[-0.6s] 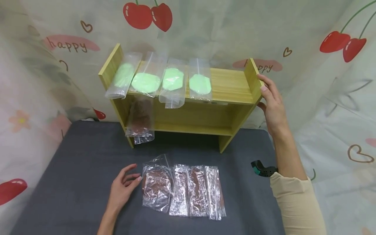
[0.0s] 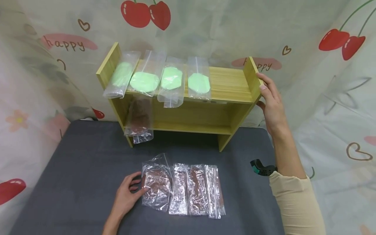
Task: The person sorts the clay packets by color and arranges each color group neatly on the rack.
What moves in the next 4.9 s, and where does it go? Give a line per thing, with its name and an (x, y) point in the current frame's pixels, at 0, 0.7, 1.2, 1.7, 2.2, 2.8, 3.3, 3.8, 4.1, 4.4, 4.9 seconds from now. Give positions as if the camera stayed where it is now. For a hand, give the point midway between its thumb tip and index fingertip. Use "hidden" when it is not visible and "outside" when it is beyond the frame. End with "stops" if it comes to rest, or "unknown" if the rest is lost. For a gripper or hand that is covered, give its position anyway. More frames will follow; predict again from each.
wide brown clay packet: (157, 185) (158, 184) (158, 183) (157, 180) (161, 178) (166, 172) (169, 167) (170, 158) (169, 153) (170, 144) (166, 134)
left hand: (147, 178) (155, 179) (153, 178) (154, 176) (158, 176) (162, 172) (163, 166) (162, 158) (161, 153) (160, 144) (160, 130)

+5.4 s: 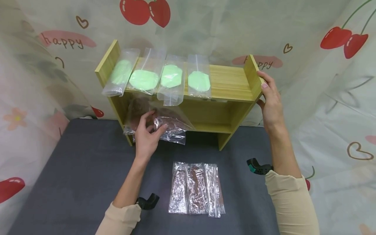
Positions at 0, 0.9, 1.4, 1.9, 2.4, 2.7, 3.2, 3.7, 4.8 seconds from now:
left hand: (162, 118) (158, 116) (157, 117) (159, 119) (160, 130) (161, 141) (167, 160) (172, 178) (181, 186)

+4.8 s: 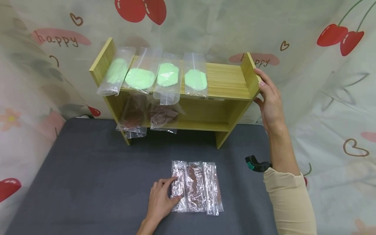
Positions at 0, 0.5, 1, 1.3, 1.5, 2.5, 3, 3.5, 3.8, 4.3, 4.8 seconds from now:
folded brown clay packet: (178, 186) (175, 184) (175, 184) (173, 183) (173, 180) (181, 165) (188, 154) (191, 142) (193, 135) (193, 129) (192, 127)
left hand: (179, 185) (175, 183) (173, 183) (172, 182) (171, 180) (179, 171) (186, 159) (189, 143) (191, 137) (191, 132) (189, 131)

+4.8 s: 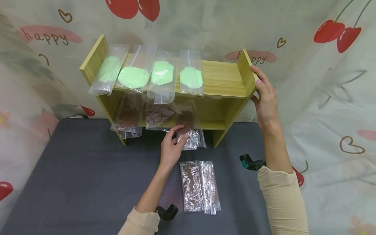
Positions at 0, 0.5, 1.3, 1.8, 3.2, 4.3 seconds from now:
left hand: (186, 130) (184, 135) (184, 129) (183, 128) (178, 164) (194, 186)

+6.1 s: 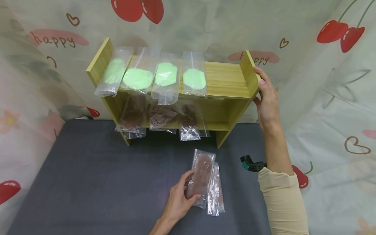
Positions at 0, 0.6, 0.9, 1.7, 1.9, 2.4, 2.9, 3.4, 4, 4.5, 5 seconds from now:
folded brown clay packet: (201, 178) (205, 173) (208, 171) (211, 155) (211, 151) (211, 140) (210, 131) (204, 121) (208, 120) (210, 120) (215, 118)
left hand: (197, 181) (203, 181) (205, 181) (208, 164) (208, 161) (206, 147) (205, 140) (200, 132) (209, 130) (211, 126) (208, 124)

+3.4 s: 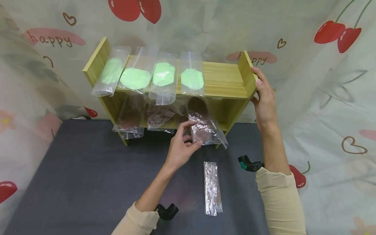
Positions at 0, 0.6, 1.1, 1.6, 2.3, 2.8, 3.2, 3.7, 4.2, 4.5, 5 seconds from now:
folded brown clay packet: (202, 121) (206, 120) (208, 120) (212, 118) stops
left hand: (198, 132) (207, 130) (209, 127) (206, 124) (206, 124) (203, 130) (203, 146) (205, 169) (206, 181) (209, 185) (214, 190)

